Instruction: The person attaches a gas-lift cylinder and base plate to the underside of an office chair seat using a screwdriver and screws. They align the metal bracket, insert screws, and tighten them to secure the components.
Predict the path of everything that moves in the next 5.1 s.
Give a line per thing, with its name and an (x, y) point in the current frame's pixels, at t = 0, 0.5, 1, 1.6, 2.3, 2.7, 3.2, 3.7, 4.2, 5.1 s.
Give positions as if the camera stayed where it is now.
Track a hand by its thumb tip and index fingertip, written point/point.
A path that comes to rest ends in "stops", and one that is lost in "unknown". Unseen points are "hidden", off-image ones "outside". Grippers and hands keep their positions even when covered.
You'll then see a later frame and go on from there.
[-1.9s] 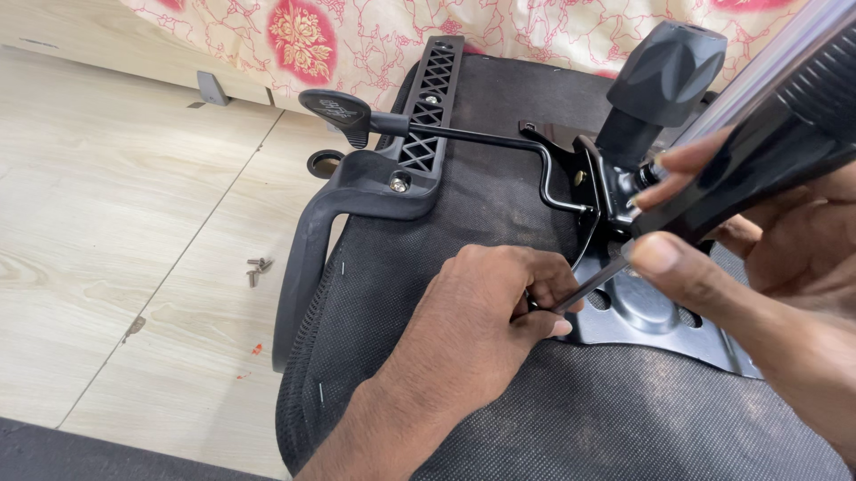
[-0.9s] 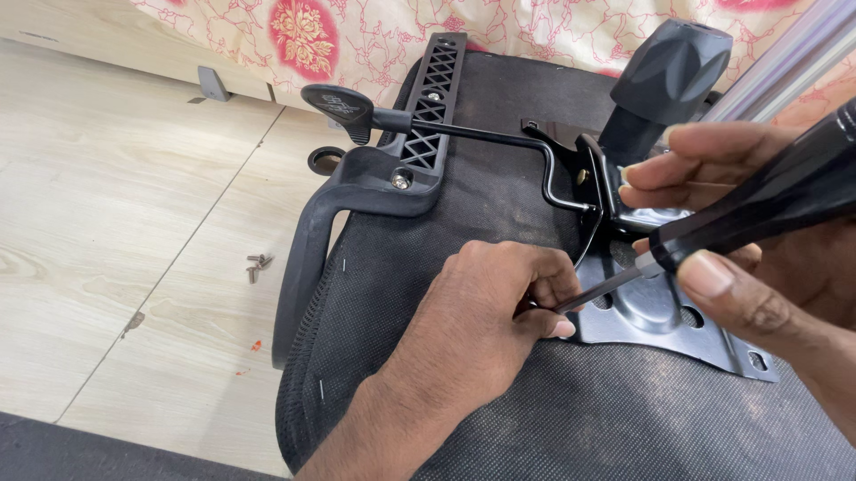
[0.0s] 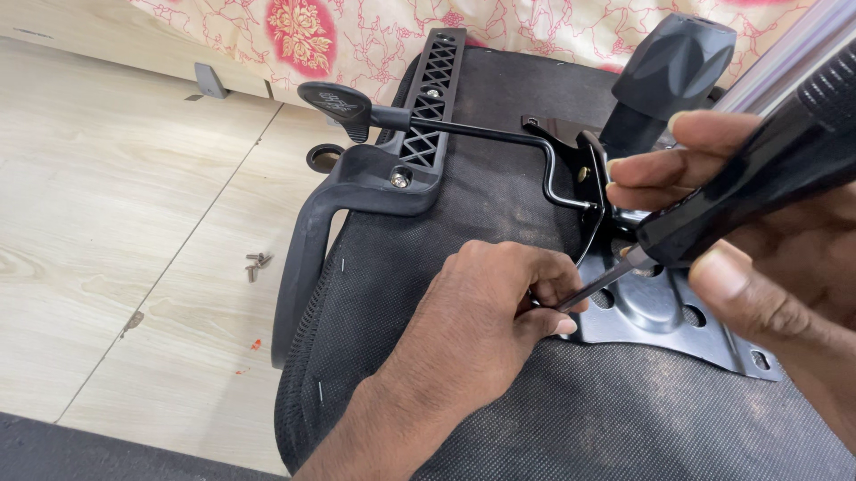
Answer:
black-handled screwdriver: (709, 214) (710, 210) (694, 167) (523, 192) (509, 199) (537, 212) outside outside outside outside
small metal screw: (250, 273) (250, 273) (250, 273) (250, 273) (246, 265) (231, 261) (181, 248) (751, 276) (807, 307) (790, 307)
left hand: (580, 330)/(576, 305) (572, 333)/(580, 307) (402, 267)/(405, 238) (226, 282)/(197, 259) (259, 272)/(236, 263) (224, 284)/(215, 287) (210, 254)/(187, 234) (822, 316)/(800, 274) outside/(835, 307) (821, 339)/(805, 306)
right hand: (678, 255)/(671, 141) (643, 251)/(656, 218) (732, 147)/(701, 90) (526, 187)/(506, 168) (509, 197)/(489, 172) (543, 211)/(518, 186) outside outside outside outside

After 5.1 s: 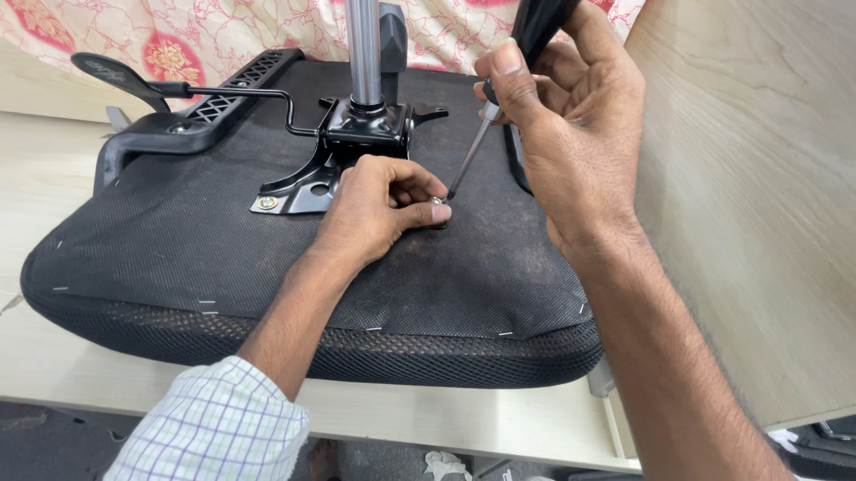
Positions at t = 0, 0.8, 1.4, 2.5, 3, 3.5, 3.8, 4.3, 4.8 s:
black-handled screwdriver: (508, 73) (509, 69) (509, 69) (520, 74) (514, 89) (552, 87) (538, 128) (496, 159) (448, 161)
small metal screw: (437, 203) (441, 207) (442, 210) hidden (443, 209) (445, 209) (440, 191) (429, 214) (406, 202)
left hand: (444, 218)/(437, 198) (437, 212)/(441, 198) (441, 214)/(445, 201) (443, 211)/(453, 197) (443, 210)/(450, 191) (443, 209)/(450, 187) (437, 196)/(437, 170) (430, 186)/(432, 173) (382, 145)/(370, 132)
right hand: (500, 54)/(518, 8) (502, 46)/outside (504, 45)/outside (522, 45)/(532, 13) (510, 69)/(528, 23) (540, 72)/(547, 46) (477, 135)/(508, 137) (441, 181)/(474, 174) (413, 200)/(445, 186)

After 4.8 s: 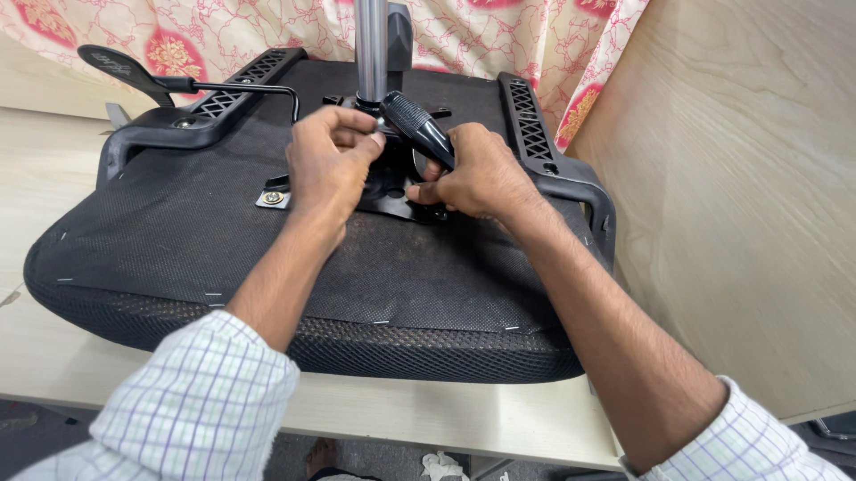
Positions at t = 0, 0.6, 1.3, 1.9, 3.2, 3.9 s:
black-handled screwdriver: (448, 158) (468, 179) (503, 162) (494, 163) (463, 168) (454, 169)
small metal screw: (407, 198) (429, 193) (457, 186) (452, 187) (432, 211) (431, 210)
left hand: (383, 142)/(371, 130) (422, 110)/(345, 87) (396, 87)/(343, 93) (400, 90)/(352, 96) stops
right hand: (414, 196)/(446, 182) (446, 199)/(470, 191) (469, 192)/(493, 184) (465, 193)/(481, 184) (427, 201)/(466, 194) (422, 198)/(446, 191)

